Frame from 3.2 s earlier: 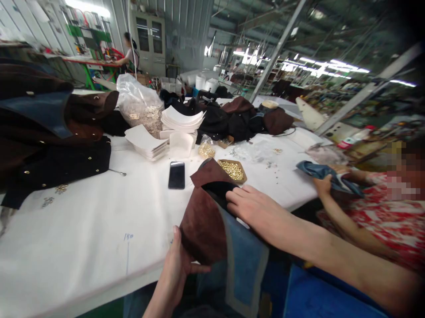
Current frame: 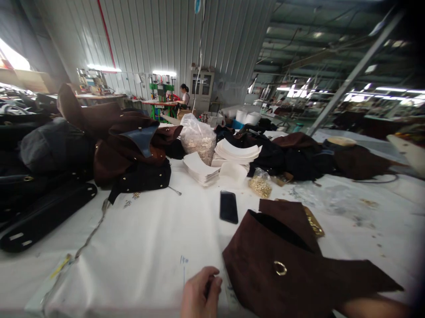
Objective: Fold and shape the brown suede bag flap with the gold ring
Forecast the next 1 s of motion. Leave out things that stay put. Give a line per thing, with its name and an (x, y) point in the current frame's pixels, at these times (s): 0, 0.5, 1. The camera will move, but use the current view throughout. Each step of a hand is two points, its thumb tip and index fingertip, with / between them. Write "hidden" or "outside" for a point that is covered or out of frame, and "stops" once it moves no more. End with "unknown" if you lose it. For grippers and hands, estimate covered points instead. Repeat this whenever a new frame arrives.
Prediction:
left hand: (219, 277)/(220, 277) (217, 278)/(221, 277) outside/(230, 244)

